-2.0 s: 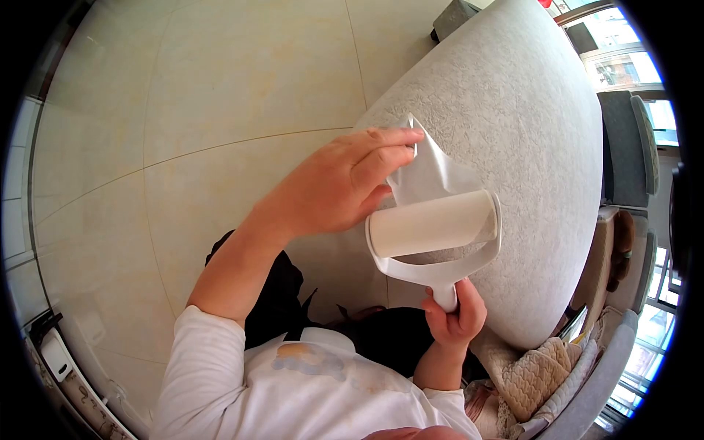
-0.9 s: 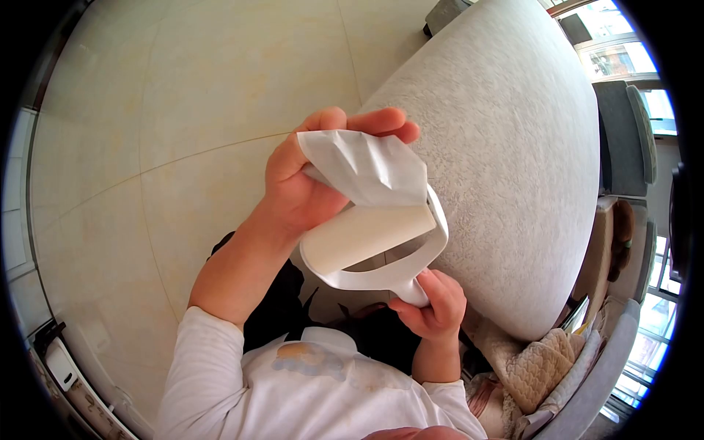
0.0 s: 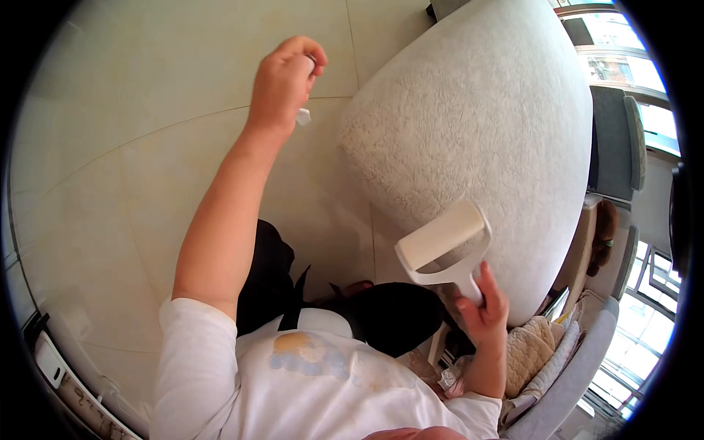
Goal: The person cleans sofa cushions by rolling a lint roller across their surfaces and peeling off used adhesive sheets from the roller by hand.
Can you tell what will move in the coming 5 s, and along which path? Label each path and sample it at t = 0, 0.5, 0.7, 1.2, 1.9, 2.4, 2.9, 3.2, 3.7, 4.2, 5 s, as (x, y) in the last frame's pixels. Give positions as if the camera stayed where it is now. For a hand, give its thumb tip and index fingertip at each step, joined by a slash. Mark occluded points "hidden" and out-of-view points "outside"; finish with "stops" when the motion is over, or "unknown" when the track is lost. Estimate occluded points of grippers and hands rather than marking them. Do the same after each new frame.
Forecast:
white lint roller: (448, 249) (447, 207) (434, 186) (372, 116) (464, 245) (453, 225) (424, 162) (451, 229) (455, 293) (463, 272) (438, 176)
used white adhesive sheet: (303, 114) hidden hidden hidden (334, 118) (326, 120) (318, 122) (321, 121) (372, 49) (409, 83) (385, 91)
left hand: (307, 64)/(323, 62) (347, 101)/(358, 101) (346, 100)/(355, 100) (325, 93)/(337, 97) (337, 115)/(338, 107) (331, 121)/(336, 117) (324, 124)/(331, 124) (334, 114)/(328, 109) (367, 29)/(377, 41) (413, 84)/(412, 62) (381, 92)/(391, 87)
right hand: (459, 300)/(476, 266) (467, 256)/(470, 220) (461, 236)/(460, 197) (408, 162)/(403, 119) (475, 285)/(483, 260) (466, 269)/(474, 238) (437, 217)/(445, 180) (454, 276)/(469, 250) (457, 322)/(469, 310) (465, 306)/(481, 290) (421, 217)/(447, 197)

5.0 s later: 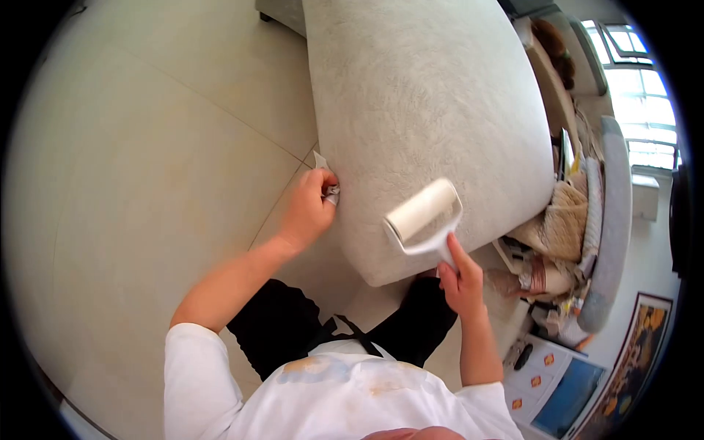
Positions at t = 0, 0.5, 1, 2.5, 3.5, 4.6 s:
white lint roller: (428, 223) (384, 147) (416, 241) (439, 291) (396, 99) (399, 314)
used white adhesive sheet: (329, 189) (328, 199) (347, 261) (323, 359) (247, 222) (316, 216)
left hand: (327, 193)/(330, 180) (331, 209)/(333, 200) (336, 261)/(333, 255) (315, 356)/(318, 353) (272, 180)/(278, 176) (344, 167)/(337, 166)
right hand: (439, 267)/(447, 238) (398, 197)/(410, 162) (413, 295)/(424, 265) (426, 339)/(435, 326) (407, 146)/(413, 113) (391, 348)/(405, 327)

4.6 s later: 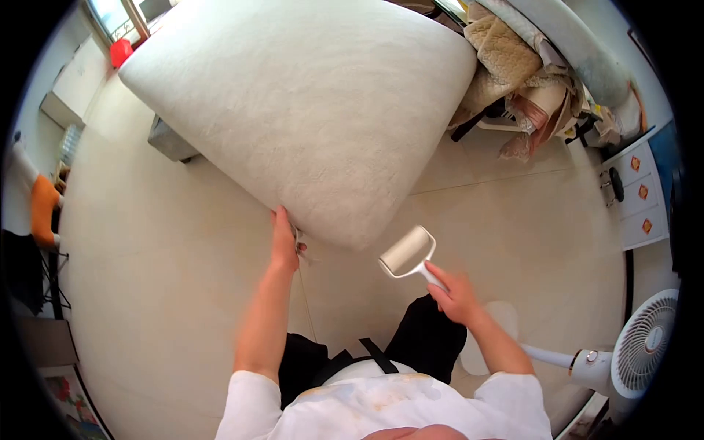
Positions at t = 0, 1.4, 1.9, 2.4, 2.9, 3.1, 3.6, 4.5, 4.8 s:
white lint roller: (412, 257) (442, 124) (403, 227) (422, 171) (434, 139) (428, 160) (421, 183) (428, 172) (408, 228)
used white adhesive sheet: (299, 244) (301, 267) (287, 267) (276, 269) (276, 270) (281, 269) (283, 272) (303, 269) (309, 268)
left hand: (279, 203)/(286, 204) (305, 211)/(274, 192) (294, 206)/(265, 192) (277, 212)/(253, 197) (276, 214)/(252, 200) (282, 213)/(259, 199) (282, 215)/(259, 200) (303, 212)/(273, 195) (304, 212)/(275, 196)
right hand: (433, 288)/(427, 263) (441, 146)/(444, 132) (417, 256)/(406, 240) (432, 191)/(423, 183) (440, 155)/(435, 149) (435, 183)/(427, 173) (429, 211)/(421, 195) (442, 198)/(436, 186) (431, 250)/(422, 230)

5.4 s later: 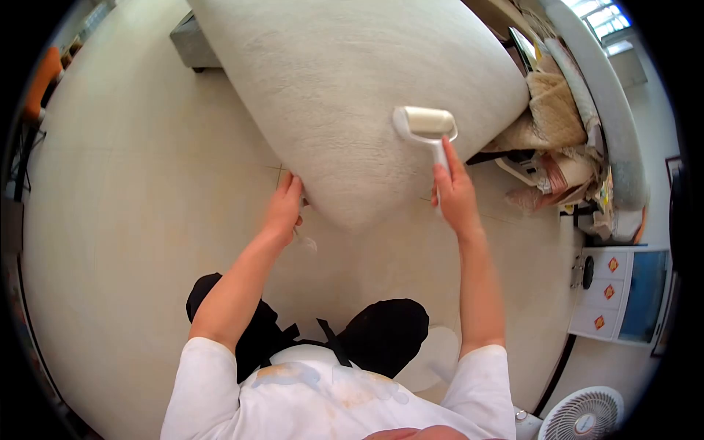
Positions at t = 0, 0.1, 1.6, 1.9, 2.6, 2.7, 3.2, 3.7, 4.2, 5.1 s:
white lint roller: (429, 131) (426, 113) (288, 127) (289, 127) (338, 207) (313, 177) (434, 203) outside hidden hidden
used white adhesive sheet: (305, 238) (304, 239) (343, 213) (339, 216) (341, 213) (334, 210) (296, 206) (216, 59) hidden hidden
large gray sofa cushion with pink underside: (357, 60) (357, 60) (357, 60) (357, 60) (373, 49) (364, 45) (351, 24) outside hidden hidden
left hand: (296, 175)/(297, 170) (297, 175)/(297, 171) (318, 188)/(346, 187) (314, 188)/(345, 188) (319, 182)/(351, 188) (318, 182)/(347, 189) (279, 159)/(309, 172) outside/(252, 9) unknown
right hand: (437, 169)/(442, 140) (434, 150)/(438, 122) (302, 166)/(294, 127) (304, 171)/(295, 131) (349, 264)/(335, 226) (329, 236)/(313, 197) (402, 255)/(428, 220) (605, 49)/(564, 17) unknown

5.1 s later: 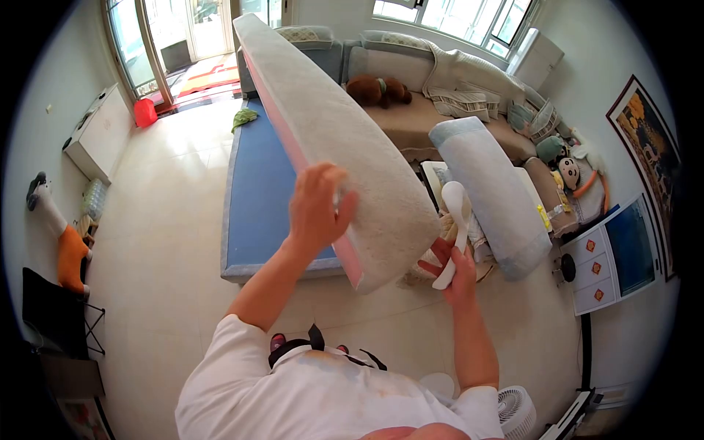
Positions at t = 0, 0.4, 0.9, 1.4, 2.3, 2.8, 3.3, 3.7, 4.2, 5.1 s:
white lint roller: (456, 218) (459, 262) (396, 201) (346, 141) (418, 282) (380, 245) (303, 122) (280, 82) (306, 126) (325, 157)
used white adhesive sheet: (294, 271) (347, 221) hidden hidden hidden hidden (253, 107) hidden hidden hidden
large gray sofa cushion with pink underside: (341, 148) (357, 147) (323, 115) (335, 147) (323, 166) (302, 157) (274, 107) (288, 126) (301, 137) (285, 125)
left hand: (353, 190)/(343, 172) (365, 217)/(364, 210) (348, 232)/(346, 229) (317, 84)/(319, 86) (283, 83)/(289, 89) (255, 85)/(263, 82) (255, 91)/(266, 84) (263, 70)/(269, 67) (266, 69)/(272, 67) (277, 68)/(283, 68)
right hand: (454, 248)/(448, 241) (487, 299)/(493, 260) (431, 246)/(423, 200) (379, 167)/(372, 136) (435, 332)/(441, 294) (405, 291)/(408, 249) (321, 135)/(318, 110) (295, 90)/(295, 75) (320, 150)/(325, 125) (329, 188)/(333, 153)

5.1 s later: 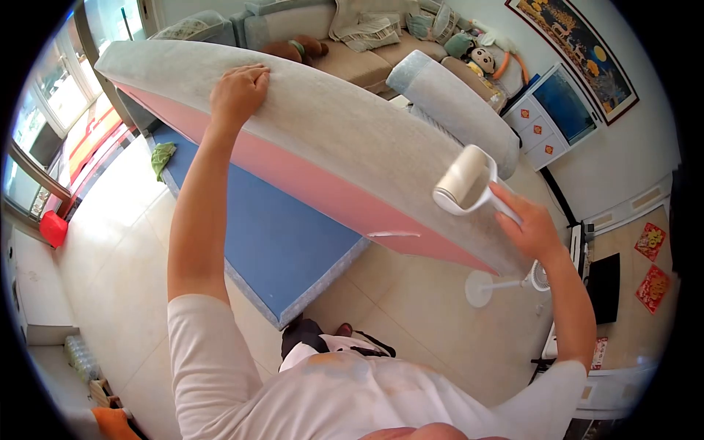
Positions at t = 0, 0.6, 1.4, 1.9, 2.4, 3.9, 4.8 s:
white lint roller: (470, 186) (319, 93) (503, 227) (437, 177) (312, 120) (275, 108) (196, 76)
large gray sofa cushion with pink underside: (324, 148) (286, 146) (326, 136) (307, 136) (247, 118) (178, 98) (158, 96)
left hand: (263, 73)/(263, 69) (262, 91)/(265, 88) (274, 60)/(274, 58) (274, 66)/(277, 65) (256, 70)/(261, 62) (170, 124)/(176, 114) (132, 105)/(138, 97)
right hand: (502, 216)/(495, 186) (358, 105)/(343, 79) (521, 261)/(521, 233) (474, 211)/(458, 180) (354, 149)/(321, 121) (301, 125)/(295, 98) (209, 82)/(211, 65)

